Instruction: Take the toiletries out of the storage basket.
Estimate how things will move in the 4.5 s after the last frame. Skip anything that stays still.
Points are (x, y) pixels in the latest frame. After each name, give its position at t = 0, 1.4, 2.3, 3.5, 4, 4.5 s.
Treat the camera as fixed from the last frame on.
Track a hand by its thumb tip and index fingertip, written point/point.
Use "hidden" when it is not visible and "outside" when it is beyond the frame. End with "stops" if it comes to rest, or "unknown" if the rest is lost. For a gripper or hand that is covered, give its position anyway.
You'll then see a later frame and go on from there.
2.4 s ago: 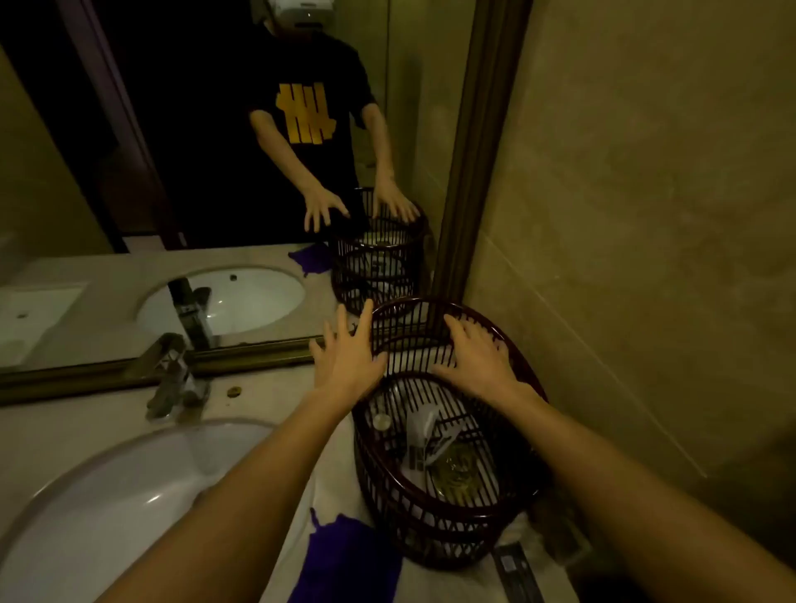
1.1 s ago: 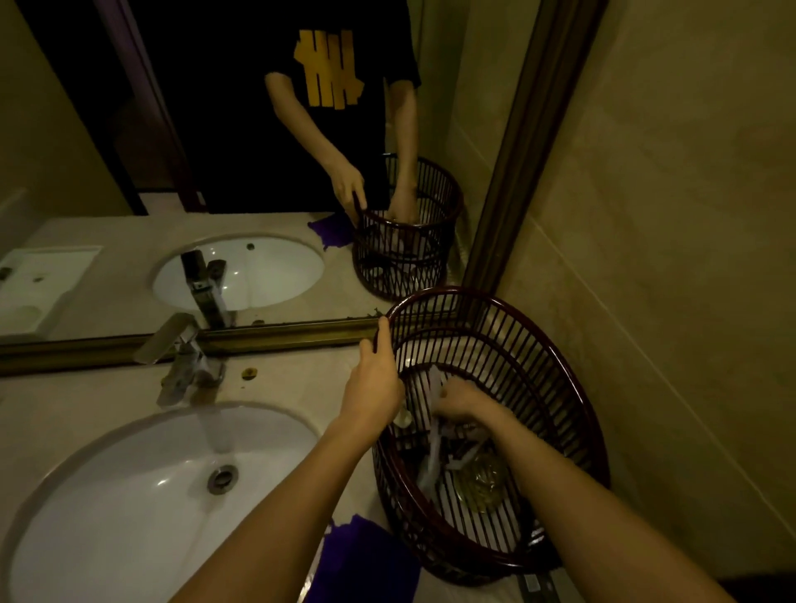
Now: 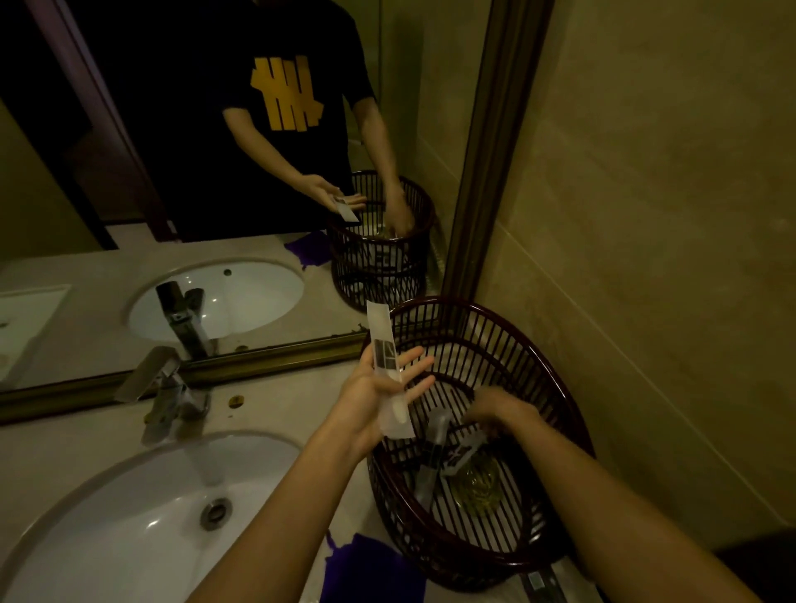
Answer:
long flat white sachet: (387, 363) (378, 358) (380, 379) (366, 358) stops
short wide white sachet: (464, 451) (398, 364) (398, 363) (407, 360) stops
long white toothbrush packet: (430, 458) (430, 458) (438, 406) (381, 360) stops
small round white soap: (395, 432) (395, 432) (395, 432) hidden hidden (423, 370)
left hand: (407, 398)/(386, 335) (396, 368)/(393, 341) (395, 362)/(394, 335) (397, 373)/(393, 341) unknown
right hand: (462, 422)/(477, 413) (440, 317)/(445, 315) (441, 393)/(445, 380) (428, 346)/(423, 350) unknown

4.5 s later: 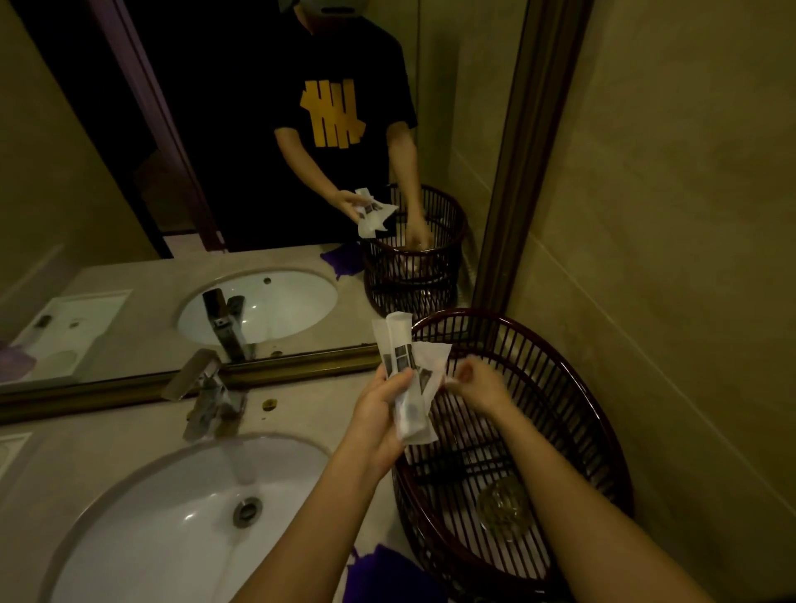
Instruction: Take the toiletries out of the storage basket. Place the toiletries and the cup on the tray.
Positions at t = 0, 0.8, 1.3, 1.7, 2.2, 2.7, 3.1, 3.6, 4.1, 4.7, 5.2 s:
long flat white sachet: (389, 368) (392, 366) (391, 367) (388, 367) (376, 366) (213, 403) outside outside outside outside outside
short wide white sachet: (429, 369) (431, 371) (431, 371) (427, 369) (417, 363) (261, 388) (15, 467) outside outside outside outside
long white toothbrush packet: (404, 369) (406, 373) (404, 374) (405, 375) (397, 370) (214, 408) outside outside outside outside outside
small round white soap: (450, 382) (404, 375) (403, 375) (398, 377) (388, 375) (228, 410) outside outside outside outside outside
yellow glass cup: (505, 509) (505, 509) (498, 511) (483, 483) (479, 396) (345, 385) (40, 481) outside outside outside outside
left hand: (417, 376)/(415, 352) (416, 373)/(414, 352) (413, 376)/(411, 355) (413, 377)/(410, 351) (405, 373)/(397, 348) (240, 404)/(250, 378) outside/(17, 461) outside outside outside outside
right hand: (441, 383)/(455, 381) (479, 383)/(482, 377) (482, 487)/(494, 441) (472, 491)/(463, 442) (463, 410)/(494, 373) (333, 420)/(361, 351) (47, 507)/(108, 423) outside outside outside outside

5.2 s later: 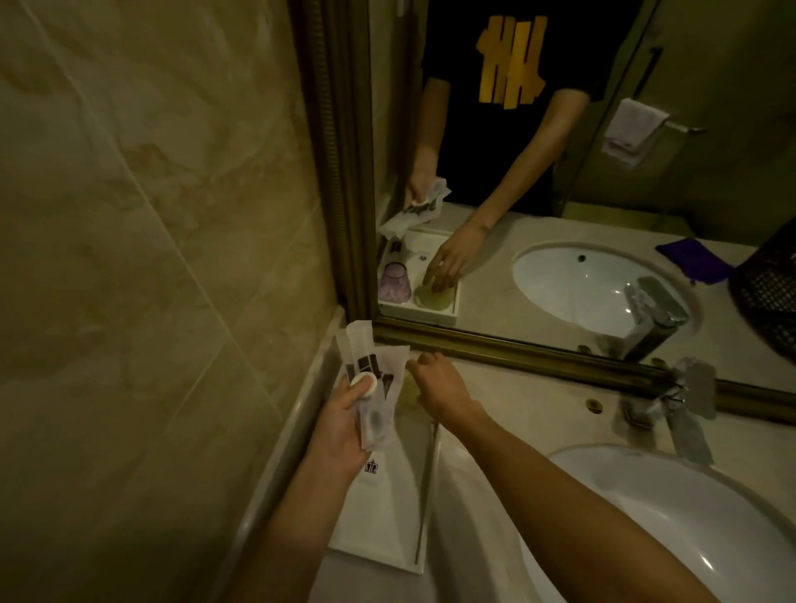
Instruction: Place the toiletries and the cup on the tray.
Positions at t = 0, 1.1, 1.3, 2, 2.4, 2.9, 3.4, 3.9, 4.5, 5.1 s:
long flat white sachet: (352, 373) hidden hidden hidden (349, 388) (337, 399) (319, 401) (344, 408) (390, 405) (373, 476)
short wide white sachet: (391, 373) hidden hidden (381, 392) (386, 393) (362, 410) (345, 412) (367, 425) (358, 410) (357, 419)
long white toothbrush packet: (367, 372) (377, 418) (382, 421) (350, 419) (357, 427) (382, 461) (348, 494) (305, 568) stops
small round white soap: (363, 384) (379, 400) (383, 405) (403, 529) (404, 541) stops
left hand: (376, 381)/(380, 362) (372, 380)/(401, 376) (376, 387)/(405, 383) (366, 392)/(369, 368) (371, 404)/(374, 378) (358, 407)/(360, 389) (342, 411)/(343, 393) (366, 423)/(366, 396) (355, 408)/(366, 397) (354, 420)/(357, 399)
right hand: (420, 390)/(410, 365) (386, 412)/(401, 392) (387, 415)/(389, 390) (414, 532)/(413, 526) (406, 499)/(406, 509) (388, 457)/(399, 480) (349, 505)/(362, 522) (407, 412)/(401, 418) (394, 456)/(401, 470) (387, 485)/(386, 505)

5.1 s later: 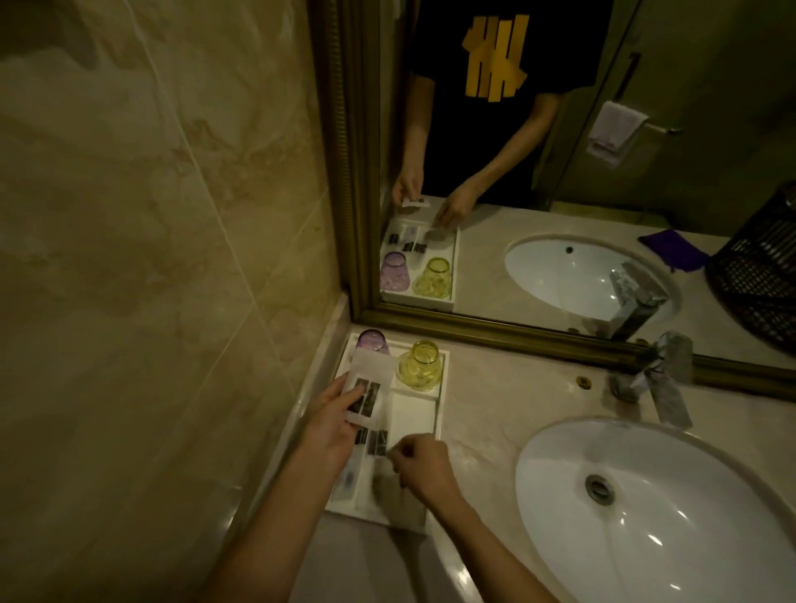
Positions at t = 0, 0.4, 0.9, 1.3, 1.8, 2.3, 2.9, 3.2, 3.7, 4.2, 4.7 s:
short wide white sachet: (366, 392) (412, 395) (414, 431) stops
long white toothbrush packet: (357, 441) (357, 441) (357, 441) (374, 421) (364, 428) (363, 434) (366, 438) (360, 434) stops
left hand: (363, 391)/(365, 373) (397, 404)/(393, 390) (380, 443)/(378, 429) (379, 479)/(383, 433) (347, 514)/(357, 465) (347, 514)/(355, 476) (354, 493)/(359, 463) (369, 494)/(360, 453) (372, 488)/(358, 447) (376, 488)/(370, 444) (382, 484)/(377, 440)
right hand: (395, 452)/(394, 471) (427, 390)/(429, 405) (428, 419)/(436, 409) (427, 442)/(425, 429) (384, 479)/(374, 448) (384, 496)/(382, 456) (380, 498)/(377, 452) (374, 494)/(386, 435) (375, 494)/(387, 434) (393, 479)/(402, 436) (423, 464)/(422, 445)

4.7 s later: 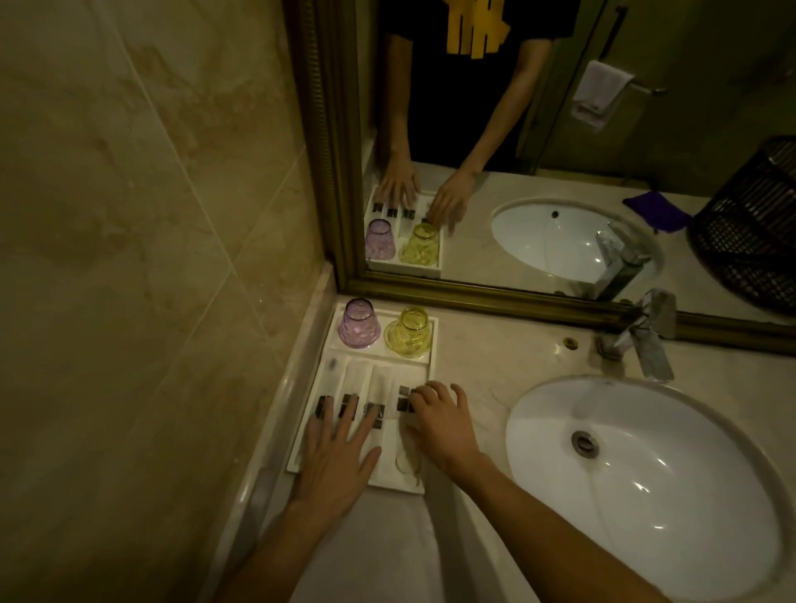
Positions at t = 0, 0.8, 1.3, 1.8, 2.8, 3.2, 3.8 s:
left hand: (376, 449)/(370, 408) (398, 380)/(396, 389) (395, 405)/(397, 402) (366, 428)/(371, 402) (372, 451)/(377, 411) (391, 448)/(391, 417) (388, 446)/(389, 411)
right hand: (416, 428)/(415, 411) (457, 406)/(439, 383) (429, 387)/(437, 379) (418, 387)/(416, 372) (414, 439)/(411, 428) (411, 463)/(409, 447) (419, 366)/(426, 339)

